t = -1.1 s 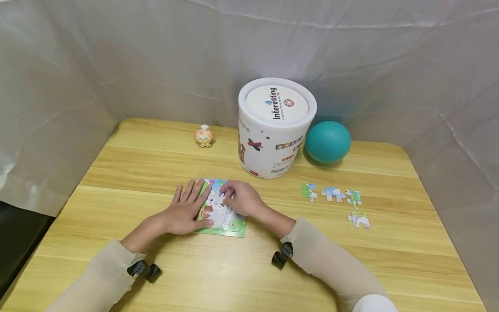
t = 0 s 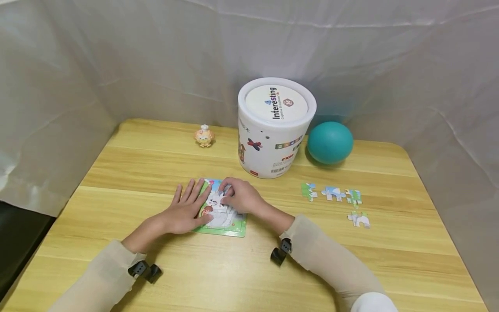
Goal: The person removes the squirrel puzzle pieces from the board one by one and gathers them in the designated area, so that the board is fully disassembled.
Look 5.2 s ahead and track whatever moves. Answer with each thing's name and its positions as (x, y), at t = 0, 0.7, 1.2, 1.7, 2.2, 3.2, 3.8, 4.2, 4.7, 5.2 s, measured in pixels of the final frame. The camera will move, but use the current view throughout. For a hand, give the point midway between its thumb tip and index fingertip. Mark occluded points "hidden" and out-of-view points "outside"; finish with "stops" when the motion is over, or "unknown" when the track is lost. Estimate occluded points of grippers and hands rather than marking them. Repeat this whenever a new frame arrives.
white and gray center puzzle piece: (218, 202) (238, 205) (282, 205) (325, 212) (337, 217) hidden (337, 213) stops
right hand: (223, 196) (243, 193) (285, 194) (328, 202) (339, 207) (307, 201) (252, 197) (226, 199) (215, 204) (214, 205)

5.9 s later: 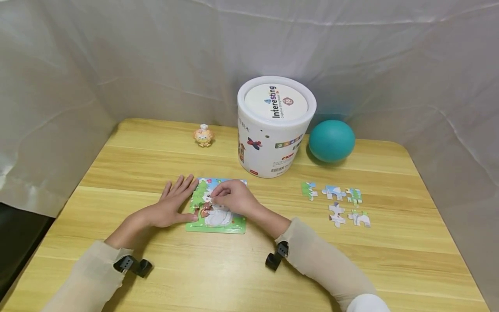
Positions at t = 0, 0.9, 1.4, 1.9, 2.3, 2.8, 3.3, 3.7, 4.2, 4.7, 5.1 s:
puzzle piece with green foliage and squirrel cheek: (203, 198) (270, 200) (307, 208) (313, 210) stops
right hand: (214, 200) (281, 201) (319, 209) (324, 212) (320, 209) (283, 202) (248, 210) (241, 213) (239, 217) (238, 215) (245, 212)

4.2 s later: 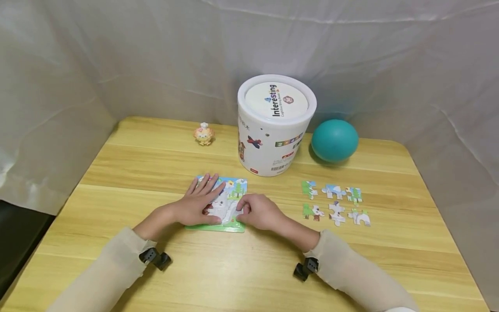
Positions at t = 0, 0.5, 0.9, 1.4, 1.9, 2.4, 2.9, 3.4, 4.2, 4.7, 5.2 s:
corner puzzle piece with white tail and grass: (233, 218) (232, 216) (239, 214) (286, 212) (324, 224) (354, 236) (365, 240) stops
right hand: (239, 216) (238, 213) (245, 211) (290, 208) (329, 219) (359, 231) (369, 236) (368, 232) (298, 217) (252, 213) (227, 210)

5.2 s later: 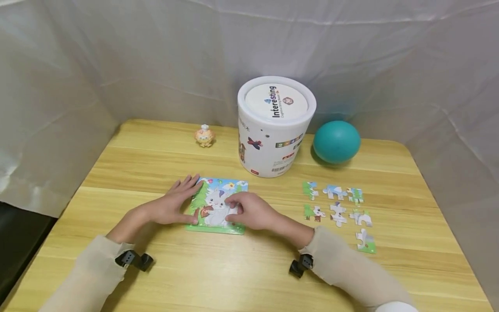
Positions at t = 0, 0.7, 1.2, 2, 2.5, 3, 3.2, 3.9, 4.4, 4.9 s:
edge puzzle piece with white squirrel body: (215, 219) (213, 219) (213, 219) (214, 218) (216, 218) (237, 214) (250, 212) (312, 218) (336, 231) (339, 238)
right hand: (227, 211) (216, 215) (217, 215) (216, 216) (217, 212) (239, 205) (251, 203) (312, 209) (337, 222) (339, 229)

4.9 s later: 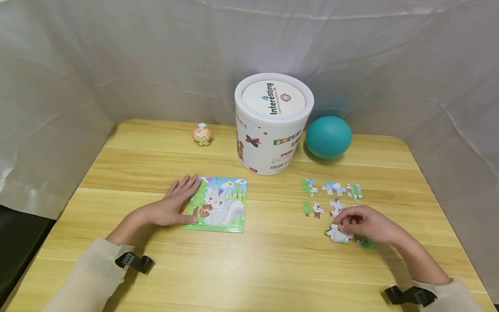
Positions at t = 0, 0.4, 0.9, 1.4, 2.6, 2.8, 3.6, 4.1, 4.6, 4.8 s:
corner puzzle piece with tree trunk and acorn: (200, 216) (200, 216) (200, 216) (200, 216) (199, 216) (199, 216) (198, 214) (213, 211) (262, 213) (284, 216)
right hand: (339, 226) (334, 219) (283, 205) (238, 199) (206, 211) (206, 212) (203, 206) (217, 201) (265, 202) (288, 205)

